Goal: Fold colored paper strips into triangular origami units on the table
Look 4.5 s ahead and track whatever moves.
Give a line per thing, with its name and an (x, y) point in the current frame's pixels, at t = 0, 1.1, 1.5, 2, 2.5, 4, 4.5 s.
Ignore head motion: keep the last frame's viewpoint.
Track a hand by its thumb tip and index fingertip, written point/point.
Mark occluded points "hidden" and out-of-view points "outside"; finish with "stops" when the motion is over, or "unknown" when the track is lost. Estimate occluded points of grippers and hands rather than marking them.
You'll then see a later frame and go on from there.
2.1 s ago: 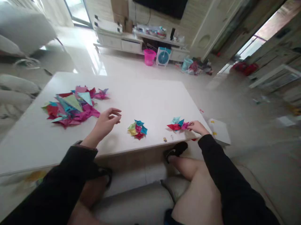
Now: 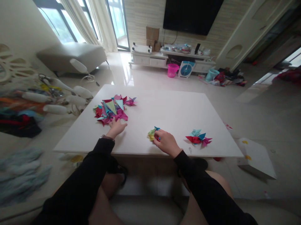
small magenta paper crane: (120, 117) (124, 117) (140, 114) (156, 121) (158, 121) (156, 123) (155, 122)
left hand: (127, 125)/(121, 120) (128, 120)/(128, 119) (138, 118)/(140, 114) (150, 128)/(157, 126) (146, 126)/(149, 127) (152, 125)/(151, 127) (152, 125)/(150, 124)
right hand: (155, 139)/(155, 139) (155, 139)/(155, 139) (156, 133)/(156, 134) (161, 122)/(161, 122) (159, 122)/(160, 123) stops

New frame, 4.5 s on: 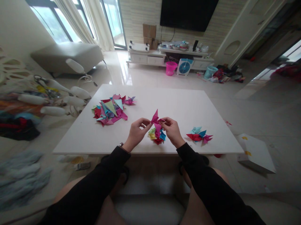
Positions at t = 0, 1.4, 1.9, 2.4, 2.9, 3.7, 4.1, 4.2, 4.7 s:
small magenta paper crane: (156, 121) (153, 125) (152, 124) (154, 124) (155, 124) (214, 119) (210, 124) (210, 125) (206, 128)
left hand: (152, 124)/(150, 123) (152, 127)/(152, 120) (152, 128)/(152, 120) (152, 126)/(149, 116) (153, 126)/(149, 117) stops
right hand: (158, 121)/(159, 123) (155, 125)/(156, 126) (155, 124)/(156, 126) (157, 124)/(157, 125) (158, 124)/(158, 125) (217, 121)/(217, 121) (214, 127)/(213, 127) (212, 128)/(211, 128) (209, 129)/(208, 129)

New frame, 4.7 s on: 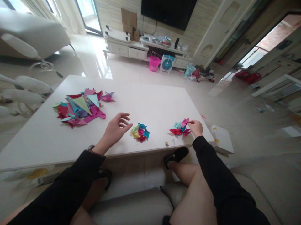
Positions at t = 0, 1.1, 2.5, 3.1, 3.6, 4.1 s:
small magenta paper crane: (186, 123) (188, 127) (187, 130) stops
right hand: (188, 123)/(188, 124) (189, 124)/(190, 125) (189, 119)/(188, 120) (189, 135)/(188, 132) (189, 133)/(188, 132) (190, 131)/(189, 132)

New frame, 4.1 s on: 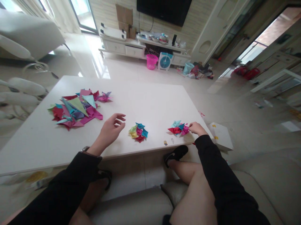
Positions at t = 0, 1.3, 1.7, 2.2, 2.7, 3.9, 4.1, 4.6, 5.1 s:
small light pink paper crane: hidden (71, 126) (69, 122) (125, 116) (135, 123) (131, 125) (132, 125) (130, 126) (145, 119)
left hand: (126, 124)/(125, 117) (88, 131)/(81, 126) (91, 125)/(84, 122) (126, 133)/(131, 119) (131, 138)/(140, 126) (129, 125)/(127, 122) (131, 127)/(128, 125) (132, 126)/(129, 126) (130, 125)/(127, 125)
right hand: (189, 130)/(188, 130) (133, 133)/(128, 133) (135, 133)/(132, 133) (140, 120)/(138, 117) (140, 121)/(139, 121) (135, 123)/(134, 125) (135, 124)/(134, 125) (134, 126)/(133, 127) (150, 119)/(148, 121)

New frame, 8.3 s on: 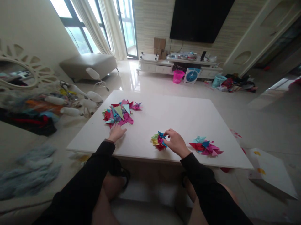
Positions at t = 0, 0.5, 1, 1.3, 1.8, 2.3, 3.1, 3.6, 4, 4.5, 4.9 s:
large magenta origami piece: (127, 119) (127, 120) (130, 117) (145, 113) (165, 123) (158, 125) (158, 130) (157, 131) (156, 129) (156, 129) (159, 129)
left hand: (126, 130)/(123, 128) (128, 128)/(126, 128) (135, 125)/(133, 121) (146, 130)/(147, 119) (160, 143)/(163, 140) (155, 131)/(155, 128) (156, 132)/(153, 131) (156, 131)/(154, 129) (154, 130)/(151, 129) stops
right hand: (165, 139)/(164, 138) (168, 141)/(167, 141) (164, 141)/(164, 141) (157, 132)/(156, 134) (165, 126)/(166, 127) (162, 128)/(162, 127) (161, 127)/(161, 126) (159, 129)/(159, 129) (161, 131)/(158, 130) (158, 131)/(159, 129) (161, 129)/(162, 128)

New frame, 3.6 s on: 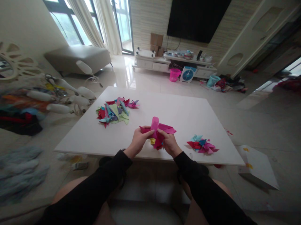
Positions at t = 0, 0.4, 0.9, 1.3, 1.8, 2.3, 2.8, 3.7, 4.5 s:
large magenta origami piece: (157, 131) (156, 129) (156, 129) (159, 129) (159, 129) (160, 129) (159, 129) (157, 133) (153, 135)
left hand: (155, 131)/(153, 129) (153, 130)/(150, 128) (154, 130)/(151, 128) (152, 129)/(152, 127) (154, 130)/(153, 128) (154, 132)/(153, 129) (155, 133)/(153, 128) (152, 129)/(151, 126) (149, 127)/(148, 125)
right hand: (158, 129)/(158, 128) (160, 130)/(158, 130) (157, 130)/(158, 128) (160, 129)/(161, 127) (160, 129)/(161, 127) (160, 129)/(162, 128) (160, 129)/(162, 128) (156, 133)/(157, 130) (153, 136)/(153, 133)

